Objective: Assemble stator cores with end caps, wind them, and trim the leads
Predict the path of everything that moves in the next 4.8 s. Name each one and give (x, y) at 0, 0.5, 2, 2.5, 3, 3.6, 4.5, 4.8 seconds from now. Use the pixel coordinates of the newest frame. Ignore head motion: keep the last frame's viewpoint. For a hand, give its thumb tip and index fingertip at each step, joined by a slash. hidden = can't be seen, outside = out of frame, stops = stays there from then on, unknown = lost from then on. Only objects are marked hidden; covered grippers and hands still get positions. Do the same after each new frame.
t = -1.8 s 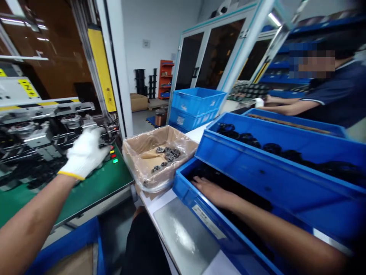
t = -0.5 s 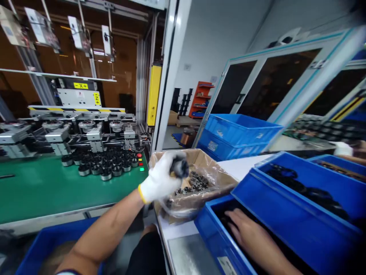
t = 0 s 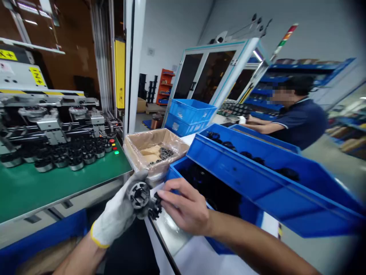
steel stator core: (139, 196) (140, 200) (175, 214) (167, 205) (135, 191) (136, 199) (139, 204) (141, 194)
left hand: (134, 198)/(141, 174) (150, 216)/(143, 178) (178, 223)/(176, 211) (168, 222)/(169, 191) (131, 195)/(140, 174) (150, 211)/(144, 182) (149, 215)/(146, 186) (142, 190)/(145, 176)
right hand: (164, 193)/(156, 189) (157, 210)/(152, 191) unknown

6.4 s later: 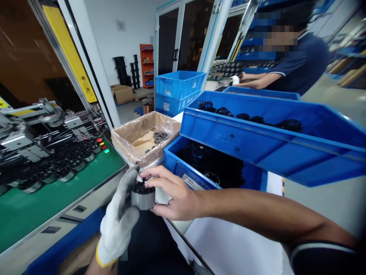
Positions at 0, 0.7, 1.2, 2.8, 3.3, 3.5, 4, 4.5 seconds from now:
steel stator core: (143, 199) (140, 197) (46, 202) hidden hidden hidden hidden hidden
black plastic end cap: (143, 187) (138, 187) (43, 197) hidden hidden hidden hidden hidden
steel stator core: hidden hidden hidden hidden hidden hidden (134, 134) (117, 206)
black plastic end cap: hidden hidden hidden hidden hidden hidden (187, 156) (149, 173)
left hand: (138, 203)/(132, 174) (148, 203)/(141, 182) (55, 199)/(47, 202) unknown
right hand: (147, 205)/(142, 188) (151, 196)/(139, 188) (147, 194)/(137, 182) unknown

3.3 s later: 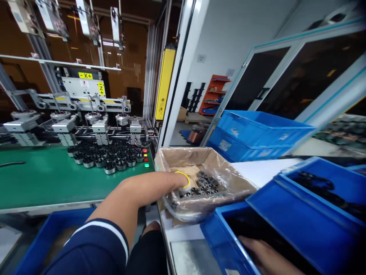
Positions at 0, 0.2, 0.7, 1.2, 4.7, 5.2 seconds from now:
steel stator core: hidden hidden (186, 170) (146, 267) outside (196, 265)
black plastic end cap: hidden hidden (246, 240) (208, 264) hidden hidden

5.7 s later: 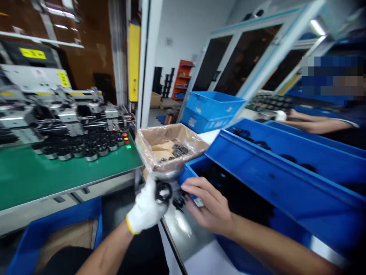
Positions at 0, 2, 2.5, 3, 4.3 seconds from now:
steel stator core: (163, 192) hidden hidden (168, 207) (167, 203)
black plastic end cap: (179, 202) hidden hidden (168, 196) (169, 192)

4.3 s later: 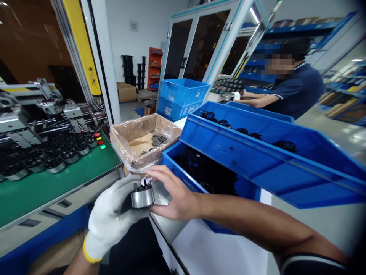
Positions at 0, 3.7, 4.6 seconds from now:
steel stator core: hidden (139, 177) (135, 199)
left hand: (145, 205)/(141, 184) (133, 177)/(143, 162) (139, 215)/(135, 184)
right hand: (148, 205)/(144, 178) (181, 153)/(179, 153) (151, 193)/(143, 192)

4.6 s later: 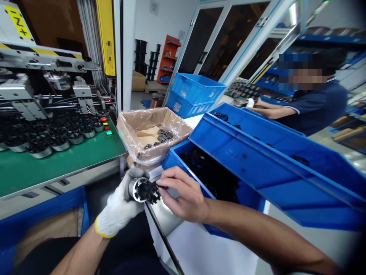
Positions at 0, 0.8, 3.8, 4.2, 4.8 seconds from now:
steel stator core: (140, 190) (138, 188) hidden (165, 184) (139, 183)
black plastic end cap: hidden hidden (145, 183) (173, 191) (155, 189)
left hand: (143, 206)/(141, 175) (151, 205)/(145, 171) unknown
right hand: (162, 188)/(155, 185) (155, 201)/(150, 185) (142, 189)/(149, 184) (160, 201)/(162, 178) (155, 201)/(158, 180)

